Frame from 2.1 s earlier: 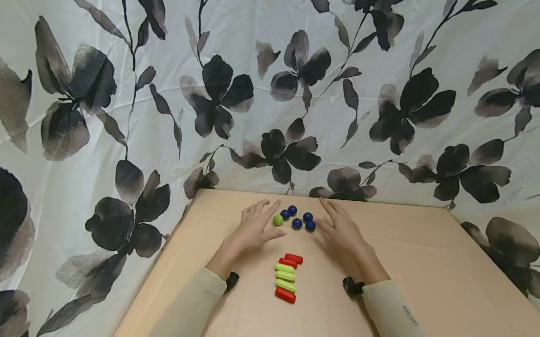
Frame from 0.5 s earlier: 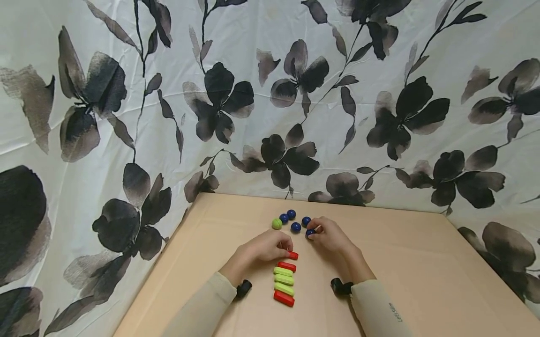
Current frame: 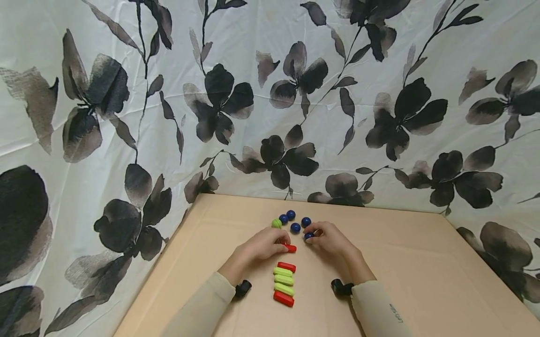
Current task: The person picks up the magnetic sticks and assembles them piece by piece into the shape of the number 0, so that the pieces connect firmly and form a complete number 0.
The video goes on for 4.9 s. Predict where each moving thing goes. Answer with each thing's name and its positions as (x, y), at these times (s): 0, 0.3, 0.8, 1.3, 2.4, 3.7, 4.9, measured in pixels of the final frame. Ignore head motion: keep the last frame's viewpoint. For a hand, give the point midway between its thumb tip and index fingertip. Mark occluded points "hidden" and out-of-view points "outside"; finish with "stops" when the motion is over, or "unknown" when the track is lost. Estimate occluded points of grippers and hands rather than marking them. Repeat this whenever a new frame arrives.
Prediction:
red magnetic stick: (289, 248) (288, 241) stops
left hand: (288, 250) (287, 242) (290, 239) (290, 239) (275, 224) (278, 231) (278, 234)

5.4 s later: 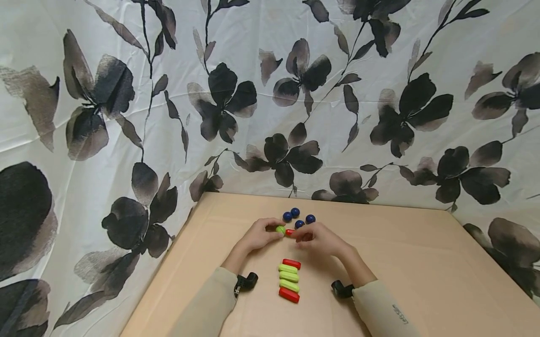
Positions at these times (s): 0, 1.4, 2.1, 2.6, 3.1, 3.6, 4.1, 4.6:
red magnetic stick: (292, 264) (296, 255) (301, 247) (306, 249) stops
right hand: (292, 244) (290, 258) (294, 253) (301, 250) (301, 249) (302, 248) (305, 242) (305, 235)

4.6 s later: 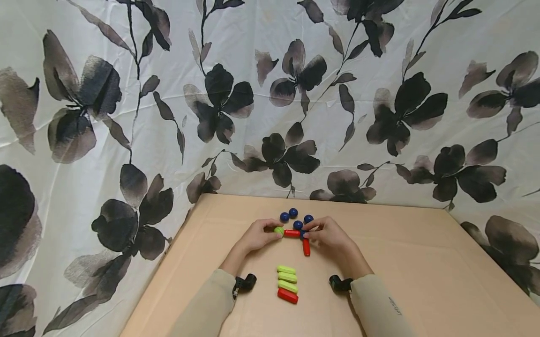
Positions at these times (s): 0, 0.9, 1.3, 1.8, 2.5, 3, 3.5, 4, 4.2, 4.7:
lime green magnetic stick: (286, 270) (286, 270) (286, 270) (286, 270) (284, 259) (282, 255) (277, 245) stops
left hand: (281, 231) (281, 231) (281, 231) (284, 229) (285, 262) (282, 259) (280, 244) stops

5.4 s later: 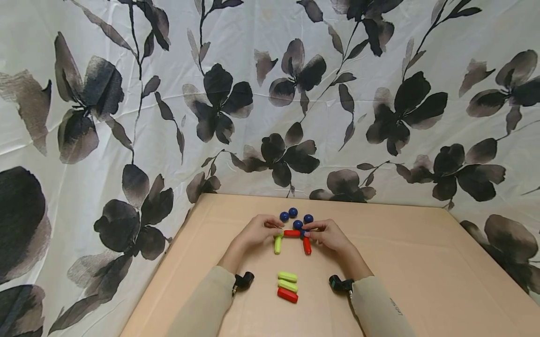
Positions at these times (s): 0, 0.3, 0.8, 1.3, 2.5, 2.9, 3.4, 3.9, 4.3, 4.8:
blue magnetic ball: (308, 219) (308, 219) (308, 219) (308, 219) (313, 223) (315, 224) (312, 229) (306, 251) (306, 257) (306, 258)
right hand: (303, 233) (303, 233) (304, 230) (309, 219) (309, 223) (310, 223) (306, 230) (302, 253) (301, 258) (302, 260)

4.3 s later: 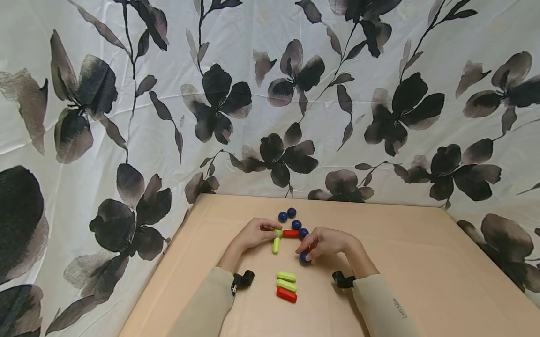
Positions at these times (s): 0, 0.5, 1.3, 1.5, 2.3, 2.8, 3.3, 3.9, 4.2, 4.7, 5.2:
blue magnetic ball: (283, 216) (283, 216) (283, 216) (283, 216) (283, 216) (283, 216) (283, 216) (282, 215) (279, 213) (267, 211) (272, 216)
left hand: (278, 232) (279, 232) (278, 232) (278, 232) (278, 232) (279, 232) (278, 218) (286, 216) (283, 213) (270, 210) (273, 217)
right hand: (300, 258) (301, 260) (301, 259) (301, 258) (302, 232) stops

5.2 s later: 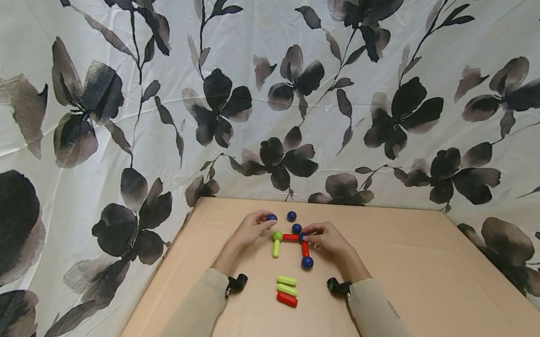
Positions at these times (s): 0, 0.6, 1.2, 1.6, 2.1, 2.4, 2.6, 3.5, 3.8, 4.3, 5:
blue magnetic ball: (272, 219) (277, 245) (278, 256) (276, 258) (276, 257) (276, 255) (276, 254) hidden hidden hidden hidden
lime green magnetic stick: (287, 280) (287, 280) (287, 280) (287, 280) (287, 280) (287, 280) (287, 280) (287, 280) (287, 279) (293, 265) (285, 255)
left hand: (273, 220) (277, 248) (279, 261) (277, 264) (279, 265) (279, 261) (279, 260) (282, 260) (285, 278) (291, 267) (283, 263)

